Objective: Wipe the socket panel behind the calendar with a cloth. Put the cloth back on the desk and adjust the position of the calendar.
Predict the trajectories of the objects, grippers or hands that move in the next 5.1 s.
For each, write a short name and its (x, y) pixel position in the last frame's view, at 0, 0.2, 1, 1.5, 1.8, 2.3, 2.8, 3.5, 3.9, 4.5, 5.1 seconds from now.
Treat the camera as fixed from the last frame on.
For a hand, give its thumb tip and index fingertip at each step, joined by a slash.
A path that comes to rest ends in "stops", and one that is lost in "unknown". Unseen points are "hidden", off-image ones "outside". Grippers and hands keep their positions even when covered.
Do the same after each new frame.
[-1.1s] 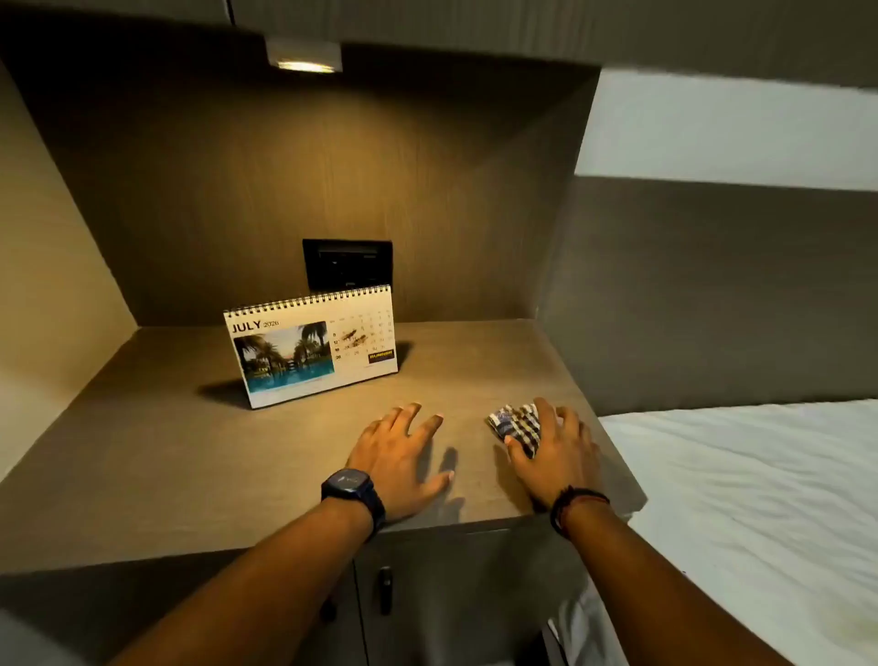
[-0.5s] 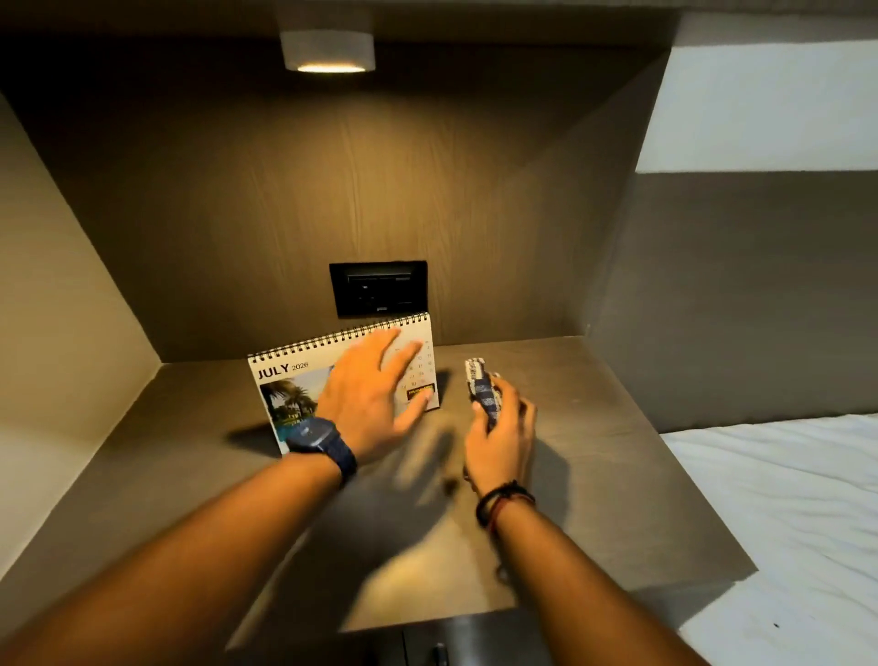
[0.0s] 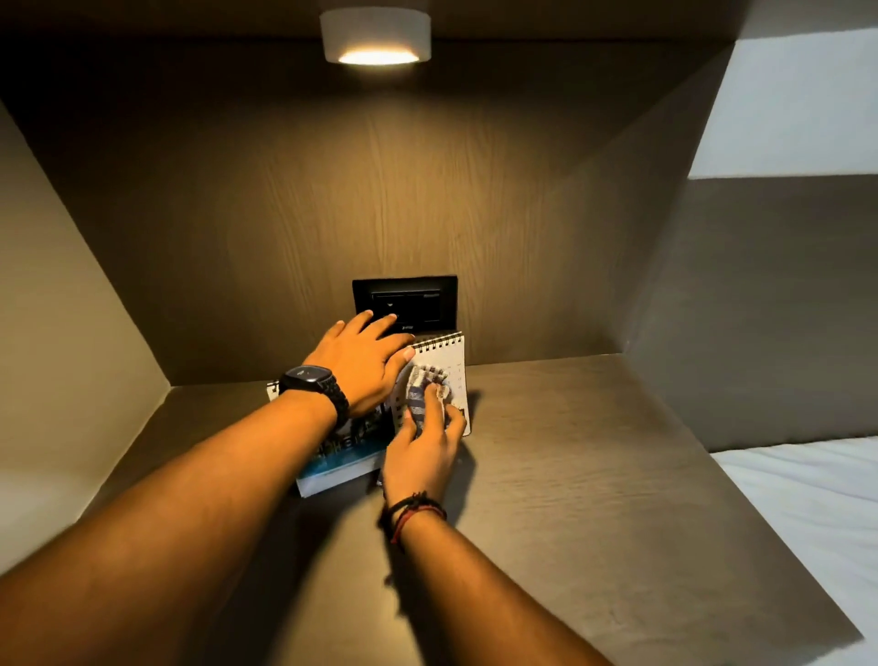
checkered cloth: (425, 389) (419, 400) (401, 419) (420, 410) (418, 418) (423, 398) (405, 417) (406, 409) (424, 438) (611, 486) (645, 515)
left hand: (407, 348)/(410, 331) (407, 348)/(412, 330) (407, 349)/(413, 323) (408, 349)/(413, 319) (410, 356)/(410, 323) (410, 355)/(410, 323) (411, 357)/(409, 324) (411, 356)/(411, 326) (421, 369)/(412, 309) (580, 567)/(557, 480) (376, 409)/(290, 377)
right hand: (408, 417)/(427, 384) (415, 432)/(432, 392) (398, 449)/(414, 412) (419, 436)/(440, 403) (418, 443)/(440, 411) (415, 426)/(438, 393) (404, 448)/(419, 406) (399, 440)/(418, 403) (449, 463)/(439, 420) (609, 508)/(613, 461) (475, 401)/(523, 366)

